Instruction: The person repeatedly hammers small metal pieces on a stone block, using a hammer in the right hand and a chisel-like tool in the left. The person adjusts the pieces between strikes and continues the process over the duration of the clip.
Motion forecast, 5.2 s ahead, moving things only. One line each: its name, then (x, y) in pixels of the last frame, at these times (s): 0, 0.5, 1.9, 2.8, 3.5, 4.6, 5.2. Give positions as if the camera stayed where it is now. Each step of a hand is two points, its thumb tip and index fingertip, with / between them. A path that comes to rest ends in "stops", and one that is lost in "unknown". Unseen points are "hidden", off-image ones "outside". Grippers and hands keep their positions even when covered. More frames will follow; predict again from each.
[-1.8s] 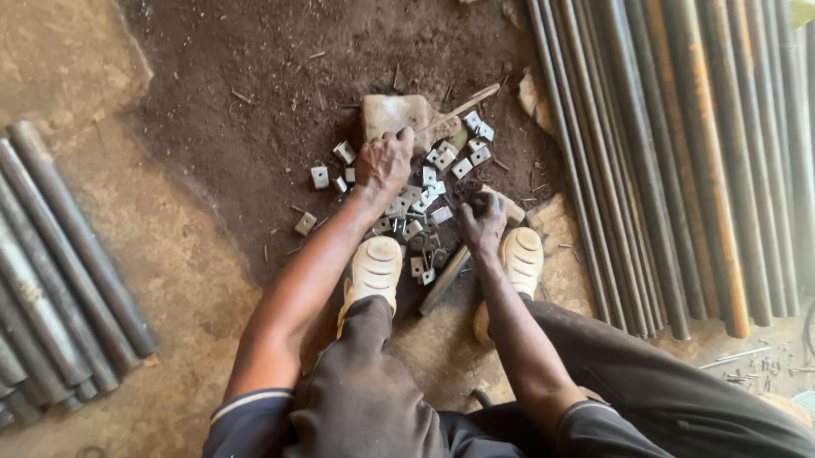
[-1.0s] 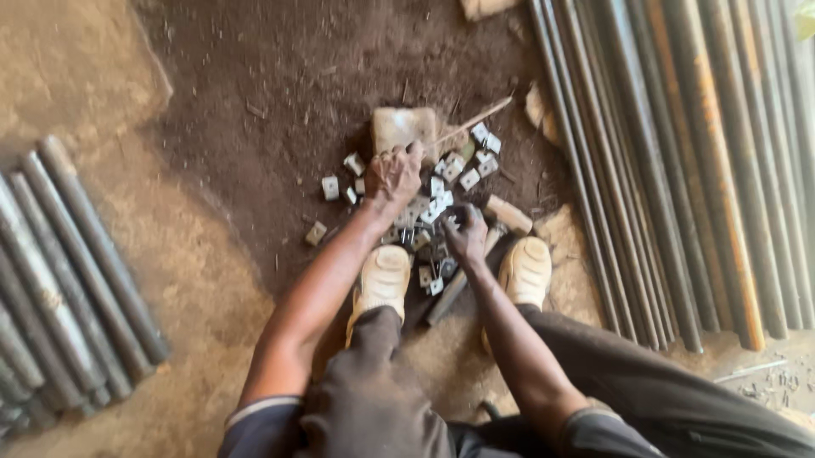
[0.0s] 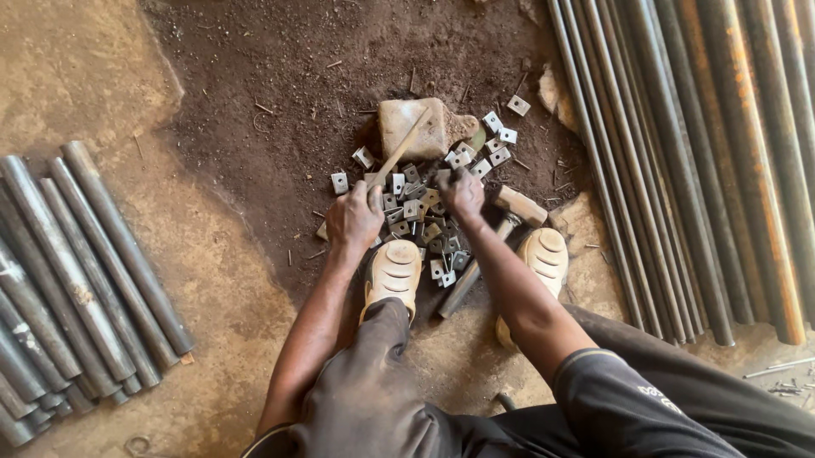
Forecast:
short sledge hammer: (497, 238) (497, 238) (504, 236) (678, 126) (561, 98) (463, 144) (516, 225)
flat metal bar tool: (399, 153) (379, 156) (407, 157) (407, 158) (414, 158) (412, 156) (443, 130)
small folded metal bracket with hole: (444, 179) (439, 135) (429, 130) (430, 131) (433, 129) (428, 132) (497, 101)
left hand: (375, 189)/(369, 200) (364, 191)/(359, 201) (391, 174)/(384, 185) (394, 166)/(377, 195) (400, 172)/(380, 192) (399, 156)/(385, 187) (421, 141)/(416, 147)
right hand: (441, 171)/(454, 172) (438, 135)/(439, 129) (493, 187)/(535, 168) (572, 121)/(597, 118) (508, 112)/(537, 108) (461, 161)/(482, 133) (494, 200)/(510, 185)

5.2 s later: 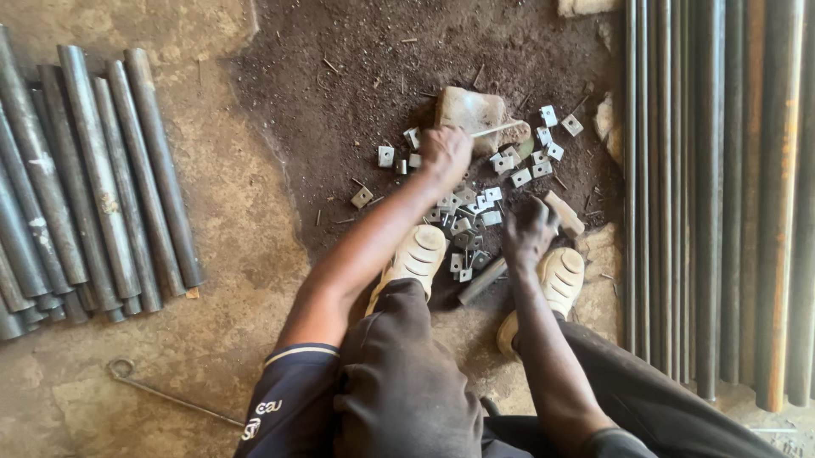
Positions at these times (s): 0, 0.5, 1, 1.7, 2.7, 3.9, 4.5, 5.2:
short sledge hammer: (531, 240) (530, 243) (530, 243) (530, 243) (793, 185) (594, 101) (542, 125) (526, 237)
flat metal bar tool: (481, 134) (408, 100) (426, 149) (440, 142) (442, 143) (446, 142) (440, 140) (477, 134)
small folded metal bracket with hole: hidden (396, 161) (472, 122) (472, 124) (473, 124) (476, 123) (470, 123) (537, 113)
left hand: (458, 139)/(451, 143) (376, 141)/(377, 138) (398, 166)/(395, 170) (418, 145)/(399, 165) (426, 142)/(407, 156) (435, 138)/(413, 162) (423, 142)/(403, 173) (451, 138)/(445, 142)
right hand: (513, 212)/(531, 202) (396, 168)/(392, 157) (478, 128)/(470, 111) (505, 155)/(510, 127) (743, 161)/(773, 157) (536, 127)/(568, 112) (506, 140)/(526, 133) (511, 216)/(541, 205)

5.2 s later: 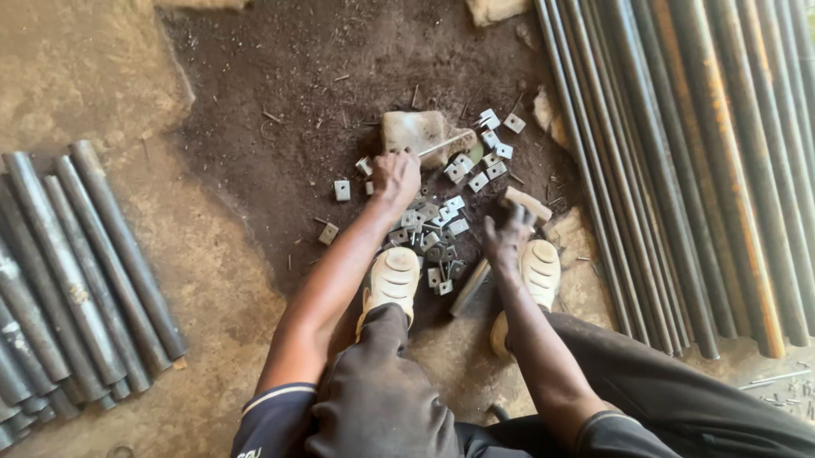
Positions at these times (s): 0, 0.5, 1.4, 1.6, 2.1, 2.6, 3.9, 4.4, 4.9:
short sledge hammer: (503, 237) (507, 241) (507, 241) (507, 241) (507, 241) (507, 241) (470, 149) (466, 162) (473, 147)
flat metal bar tool: (436, 148) (405, 149) (392, 173) (397, 171) (401, 166) stops
small folded metal bracket with hole: hidden (453, 202) (430, 148) (434, 148) (429, 147) stops
left hand: (411, 157)/(407, 161) (378, 169)/(371, 178) (368, 194)/(357, 216) (378, 180)/(366, 205) (383, 167)/(363, 192) (386, 168)/(366, 181) (394, 163)/(380, 182) (390, 164)/(379, 196) (391, 171)/(374, 188)
right hand: (487, 218)/(513, 201) (459, 215)/(451, 196) (431, 156)/(436, 153) (431, 145)/(425, 134) (430, 146)/(417, 141) (485, 159)/(493, 140) (455, 168)/(473, 144) (457, 162)/(465, 154) (461, 157)/(481, 140)

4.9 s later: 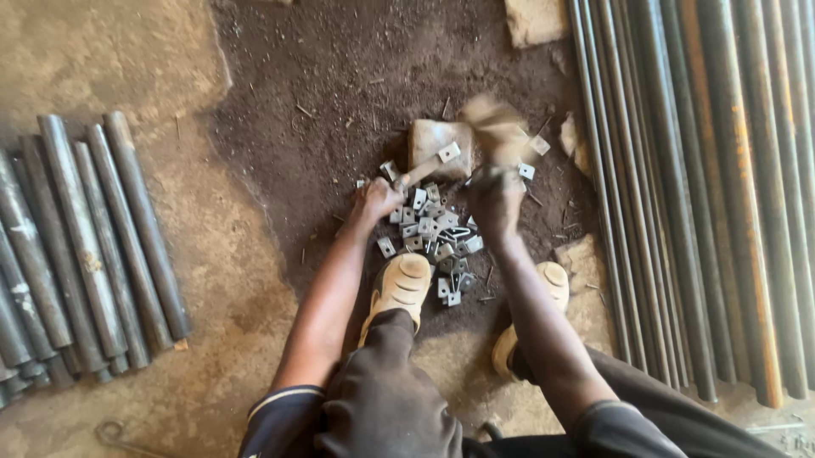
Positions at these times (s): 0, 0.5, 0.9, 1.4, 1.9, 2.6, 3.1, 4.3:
short sledge hammer: (497, 163) (525, 259) (521, 261) (521, 261) (521, 261) (521, 259) (574, 189) (507, 135)
flat metal bar tool: (422, 170) (459, 154) (437, 158) (419, 180) (420, 173) (419, 168) stops
small folded metal bracket with hole: (448, 153) (497, 140) (493, 124) stops
small folded metal bracket with hole: hidden hidden (472, 225) (466, 157) (451, 156) (448, 150) stops
left hand: (407, 178)/(388, 192) (433, 170)/(425, 172) (405, 177)/(395, 185) (396, 193)/(383, 209) (400, 177)/(381, 198) (402, 172)/(380, 188) (400, 170)/(379, 190) (407, 168)/(389, 198)
right hand: (481, 171)/(502, 157) (509, 262)/(541, 250) (479, 215)/(464, 215) (472, 164)/(461, 148) (464, 150)/(446, 148) (503, 260)/(536, 252) (539, 220)/(572, 207) (497, 165)/(508, 141)

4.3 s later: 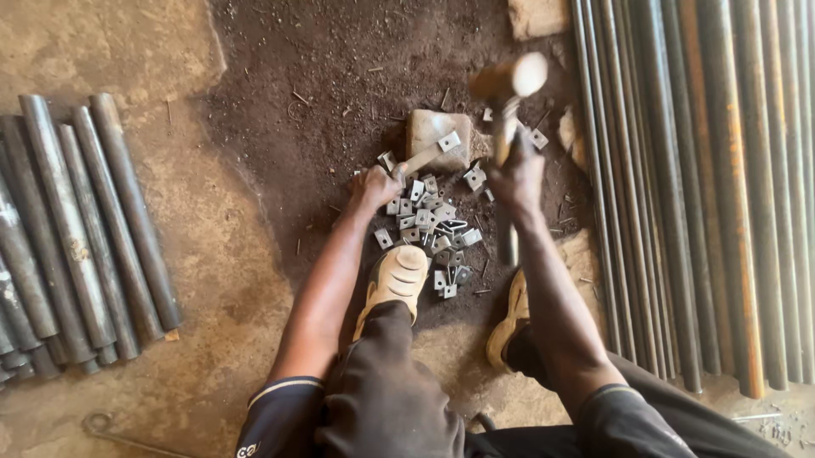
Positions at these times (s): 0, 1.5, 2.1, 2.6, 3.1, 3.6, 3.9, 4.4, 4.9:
short sledge hammer: (507, 127) (512, 257) (512, 257) (512, 257) (512, 257) (525, 244) (579, 172) (486, 159) (494, 165)
flat metal bar tool: (420, 159) (453, 141) (411, 158) (408, 165) (416, 162) (415, 159) (416, 161) (422, 162) (423, 161)
small folded metal bracket with hole: (448, 141) (504, 130) stops
small folded metal bracket with hole: hidden hidden (476, 215) (447, 149) (444, 146) (445, 143) stops
left hand: (402, 159)/(384, 189) (424, 153)/(416, 141) (384, 175)/(370, 190) (386, 174)/(372, 192) (394, 161)/(373, 187) (396, 165)/(377, 186) (400, 164)/(379, 186) (408, 166)/(390, 194) (408, 166)/(388, 190)
right hand: (494, 157)/(506, 133) (464, 229)/(475, 213) (469, 208)/(473, 208) (441, 147)/(436, 141) (501, 193)/(513, 170) (509, 245)/(522, 239) (546, 202)/(564, 181) (466, 180)/(484, 157) (475, 171)/(485, 166)

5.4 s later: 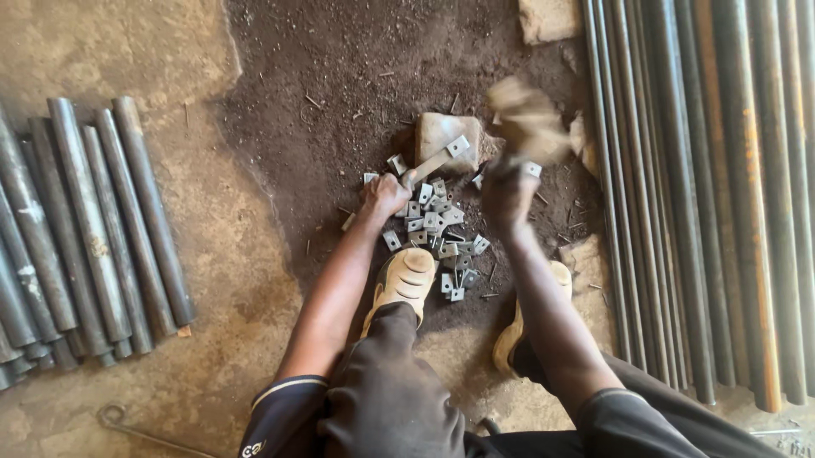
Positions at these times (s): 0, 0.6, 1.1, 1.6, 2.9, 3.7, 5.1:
short sledge hammer: (520, 153) (519, 255) (520, 260) (520, 260) (533, 246) (489, 164) (524, 224)
flat metal bar tool: (430, 164) (464, 147) (423, 146) (406, 170) (425, 162) (429, 161) (435, 158)
small folded metal bracket with hole: (457, 146) (504, 140) (499, 131) stops
small folded metal bracket with hole: hidden hidden (457, 209) (454, 152) (455, 144) (454, 147) (464, 140)
left hand: (414, 164)/(395, 186) (436, 155)/(426, 159) (395, 168)/(385, 175) (383, 192)/(372, 198) (408, 167)/(388, 180) (416, 164)/(400, 184) (419, 167)/(406, 179)
right hand: (496, 158)/(503, 157) (491, 243)/(499, 225) (448, 200)/(455, 195) (452, 154)/(455, 138) (519, 249)/(530, 248) (471, 190)/(488, 171) (500, 244)/(518, 232)

